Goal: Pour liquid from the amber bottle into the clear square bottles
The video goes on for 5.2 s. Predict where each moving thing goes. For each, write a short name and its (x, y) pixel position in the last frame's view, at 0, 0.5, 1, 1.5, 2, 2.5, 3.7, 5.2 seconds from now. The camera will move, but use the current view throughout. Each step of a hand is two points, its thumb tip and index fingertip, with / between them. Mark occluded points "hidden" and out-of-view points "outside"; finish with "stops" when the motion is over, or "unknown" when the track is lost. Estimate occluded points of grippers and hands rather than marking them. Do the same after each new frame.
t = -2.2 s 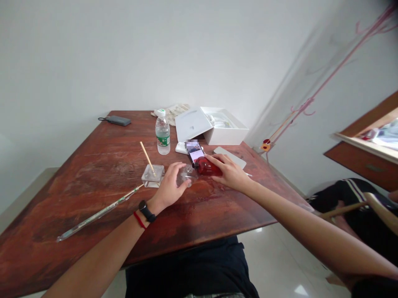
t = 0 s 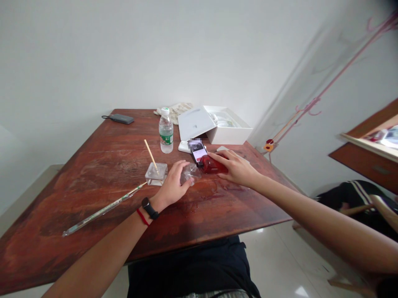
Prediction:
right hand: (220, 173)/(206, 154) (220, 171)/(206, 154) (222, 168)/(204, 154) (224, 164)/(203, 153) stops

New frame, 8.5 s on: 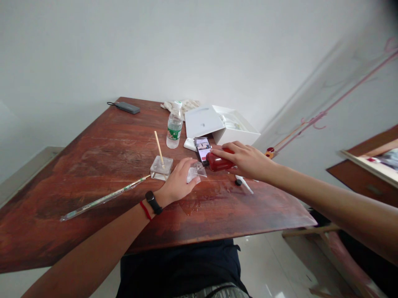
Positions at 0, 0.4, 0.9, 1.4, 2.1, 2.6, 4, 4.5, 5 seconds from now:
right hand: (231, 164)/(211, 151) (231, 164)/(211, 151) (232, 164)/(212, 151) (230, 164)/(212, 151) (228, 164)/(211, 150) (228, 165)/(211, 150) (226, 161)/(209, 150) (224, 159)/(208, 151) (226, 158)/(207, 150)

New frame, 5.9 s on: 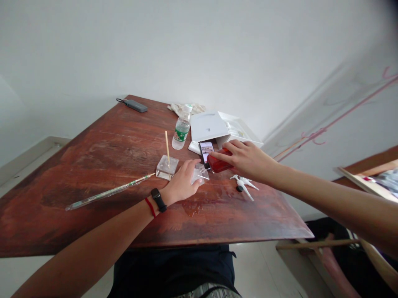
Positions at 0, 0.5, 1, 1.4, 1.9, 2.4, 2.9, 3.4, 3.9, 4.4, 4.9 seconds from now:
amber bottle: (223, 158) (222, 157) (222, 157) (222, 156) (221, 156) (221, 155) (221, 155) (220, 154) (220, 154) (224, 163) (232, 165)
left hand: (199, 180)/(202, 162) (199, 179)/(202, 161) (199, 180)/(202, 161) (199, 179)/(202, 161) (199, 180)/(202, 160) (199, 180)/(203, 160) (199, 180)/(201, 161) (199, 180)/(201, 160) (199, 180)/(201, 160) (199, 181)/(198, 165) (202, 182)/(193, 177)
right hand: (227, 163)/(210, 153) (226, 160)/(209, 154) (227, 161)/(208, 154) (225, 160)/(208, 155) (226, 159)/(207, 155) (225, 160)/(206, 155) (225, 159)/(205, 156) (222, 159)/(205, 157) (223, 161)/(205, 157) (232, 167)/(214, 155) (228, 170)/(230, 151)

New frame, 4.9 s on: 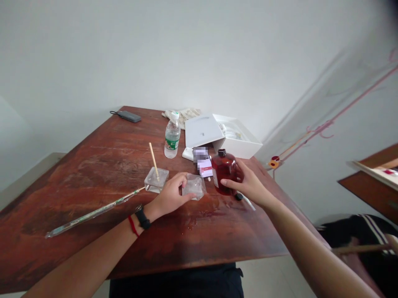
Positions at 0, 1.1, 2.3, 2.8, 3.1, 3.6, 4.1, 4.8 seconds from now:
amber bottle: (225, 173) (217, 174) (212, 177) (218, 171) (223, 169) (218, 170) (218, 166) (193, 159)
left hand: (194, 194)/(184, 189) (170, 167)/(173, 172) (184, 169)/(181, 184) (191, 182)/(179, 192) (114, 131)/(102, 126) (136, 152)/(122, 144) (152, 161)/(148, 151) (153, 161)/(151, 156)
right hand: (219, 179)/(221, 158) (209, 187)/(220, 163) (208, 190)/(219, 163) (210, 185)/(220, 161) (215, 181)/(227, 157) (214, 181)/(234, 155) (216, 176)/(232, 152) (192, 170)/(199, 143)

